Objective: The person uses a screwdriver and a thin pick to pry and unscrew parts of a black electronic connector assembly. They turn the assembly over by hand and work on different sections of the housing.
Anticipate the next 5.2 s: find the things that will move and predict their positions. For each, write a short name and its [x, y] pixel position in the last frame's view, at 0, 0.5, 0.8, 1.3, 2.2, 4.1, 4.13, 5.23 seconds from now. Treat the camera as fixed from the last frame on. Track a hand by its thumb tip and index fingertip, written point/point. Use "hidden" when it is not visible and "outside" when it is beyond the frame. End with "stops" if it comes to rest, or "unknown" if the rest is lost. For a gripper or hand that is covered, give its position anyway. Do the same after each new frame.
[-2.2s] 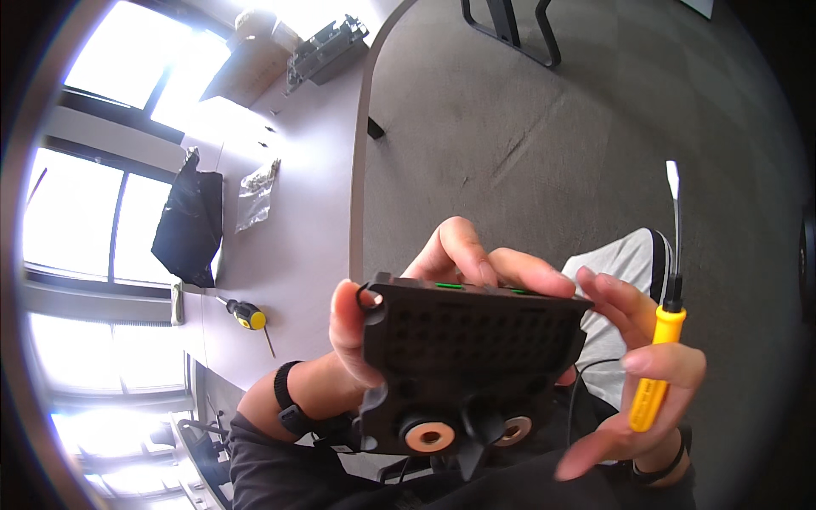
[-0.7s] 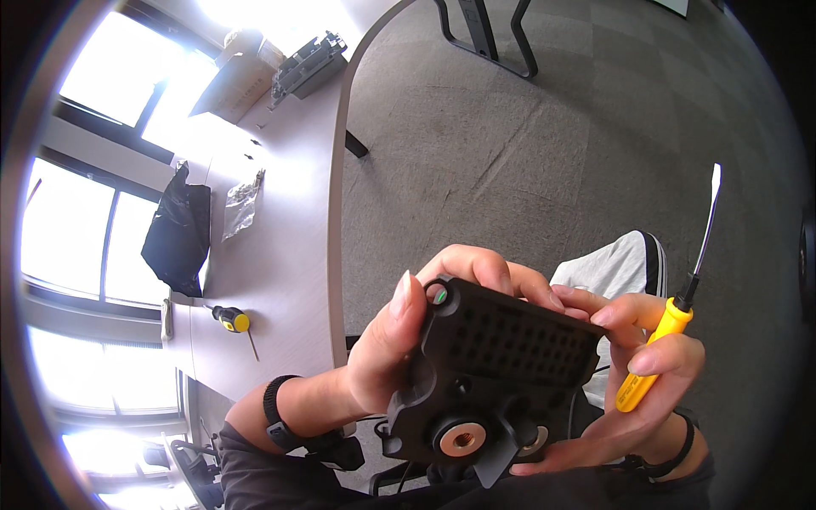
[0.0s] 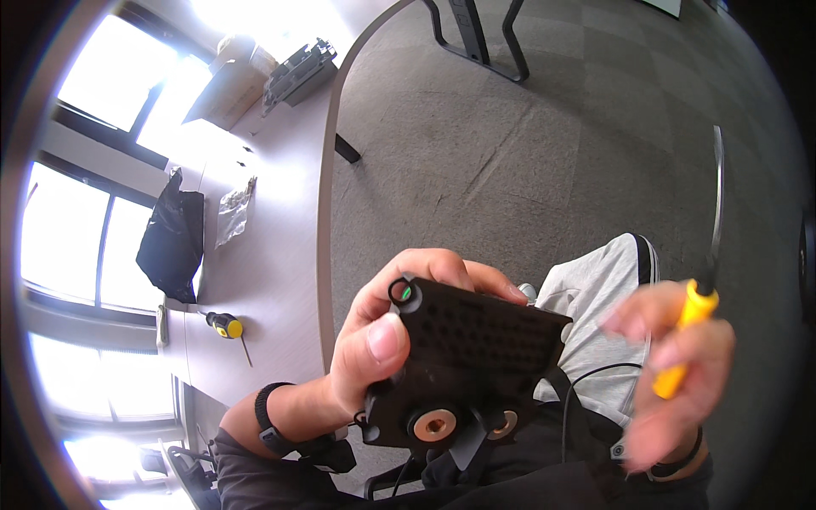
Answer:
black connector housing with green seal: [465, 367] [463, 362] [467, 369] [476, 366] [485, 362] [451, 380] [453, 380] [454, 347]
yellow flathead screwdriver: [697, 306] [598, 399] [583, 402] [577, 399] [576, 384] [636, 372] [636, 372] [641, 347]
left hand: [361, 340]/[466, 273] [380, 349]/[467, 284] [390, 379]/[464, 295] [409, 450]/[466, 314] [451, 435]/[459, 331] [339, 460]/[435, 334] [339, 457]/[434, 336] [285, 376]/[426, 293]
right hand: [590, 465]/[654, 352] [593, 417]/[604, 380] [577, 418]/[584, 376] [576, 405]/[576, 375] [589, 401]/[579, 365] [644, 378]/[625, 354] [642, 380]/[624, 357] [642, 369]/[629, 328]

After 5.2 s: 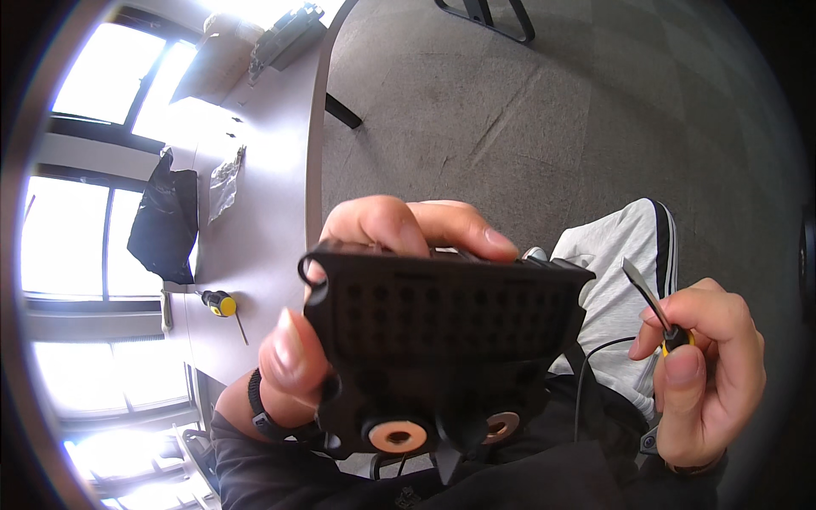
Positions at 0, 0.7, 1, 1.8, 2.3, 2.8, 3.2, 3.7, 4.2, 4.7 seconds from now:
black connector housing with green seal: [444, 347] [502, 305] [542, 243] [559, 250] [561, 252] [564, 257] [575, 278] [576, 293] [589, 300] [485, 303]
yellow flathead screwdriver: [675, 338] [575, 337] [619, 259] [613, 171] [614, 169] [612, 170] [624, 180] [645, 187] [671, 196] [616, 170]
left hand: [234, 388]/[405, 273] [376, 251]/[493, 208] [467, 221]/[496, 208] [484, 223]/[496, 226] [482, 223]/[496, 230] [480, 226]/[494, 233] [479, 228]/[524, 225] [474, 234]/[534, 223] [485, 270]/[524, 222] [417, 384]/[408, 228]
right hand: [679, 369]/[658, 311] [549, 374]/[526, 273] [566, 301]/[583, 228] [596, 291]/[589, 233] [609, 293]/[591, 235] [625, 294]/[582, 233] [659, 329]/[588, 247] [658, 376]/[604, 251] [654, 408]/[611, 253] [559, 442]/[576, 230]

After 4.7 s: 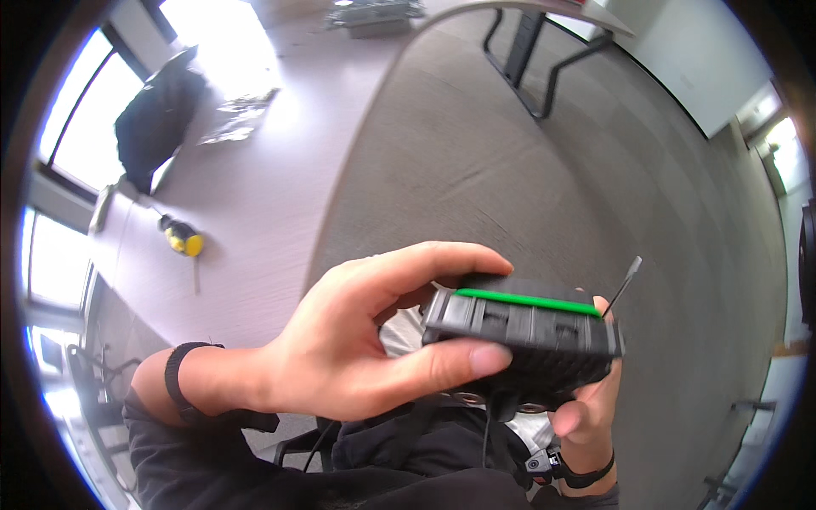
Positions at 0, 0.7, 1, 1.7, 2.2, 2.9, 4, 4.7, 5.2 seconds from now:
black connector housing with green seal: [525, 338] [233, 334] [232, 325] [222, 319] [195, 303] [217, 303] [202, 337] [221, 347] [229, 349]
yellow flathead screwdriver: [620, 291] [525, 163] [360, 91] [137, 240] [163, 191] [274, 174] [267, 182] [243, 302] [214, 341]
left hand: [483, 382]/[485, 268] [251, 374]/[194, 310] [254, 356]/[199, 303] [248, 365]/[200, 291] [199, 329]/[183, 263] [160, 261]/[211, 263] [149, 312]/[190, 278] [266, 403]/[192, 296] [268, 391]/[199, 315]
right hand: [567, 425]/[567, 309] [579, 119]/[502, 78] [422, 32]/[316, 122] [107, 263]/[174, 275] [146, 153]/[164, 214] [266, 133]/[244, 163] [206, 113]/[276, 168] [151, 161]/[206, 245] [131, 155]/[162, 263]

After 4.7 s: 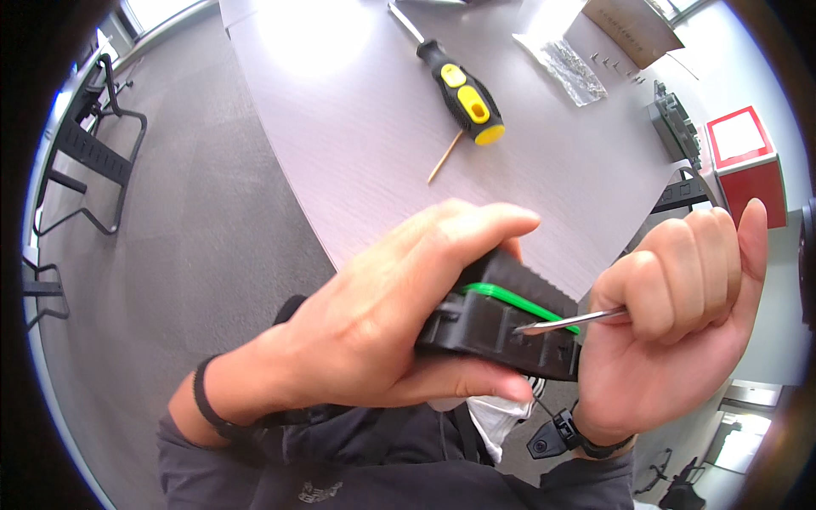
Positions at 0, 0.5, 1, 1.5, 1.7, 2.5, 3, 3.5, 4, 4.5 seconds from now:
black connector housing with green seal: [507, 319] [497, 321] [487, 327] [471, 326] [447, 326] [475, 316] [465, 310] [468, 312] [463, 304] [478, 305]
yellow flathead screwdriver: [606, 315] [555, 329] [534, 343] [722, 73] [689, 128] [775, 230] [749, 182] [673, 97] [642, 60] [778, 186]
left hand: [505, 418]/[521, 216] [488, 393]/[504, 246] [478, 399]/[502, 255] [477, 386]/[498, 252] [468, 379]/[479, 252] [489, 373]/[491, 259] [489, 364]/[483, 256] [488, 358]/[473, 251] [485, 345]/[463, 254] [474, 345]/[470, 241]
right hand: [756, 210]/[718, 315] [764, 181]/[729, 301] [754, 191]/[722, 314] [667, 32]/[692, 198] unknown

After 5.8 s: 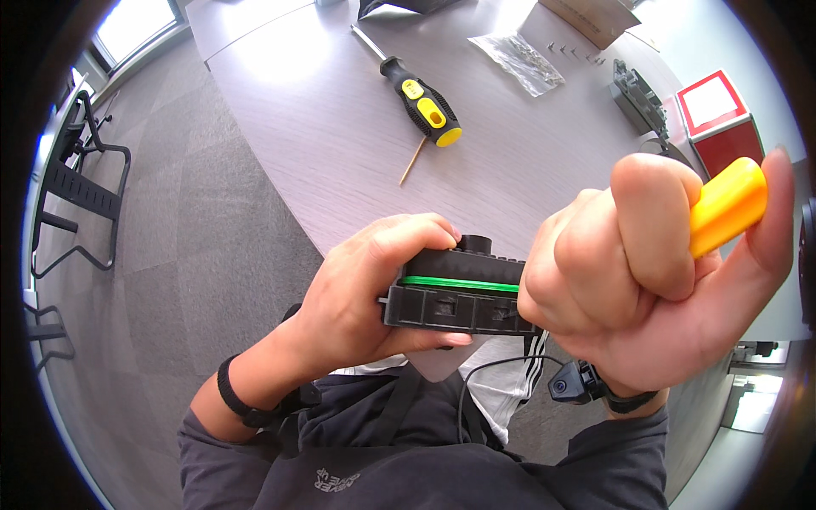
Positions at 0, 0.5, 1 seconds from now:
right hand: [780, 142]/[679, 289] [756, 157]/[671, 279] [760, 172]/[679, 273]

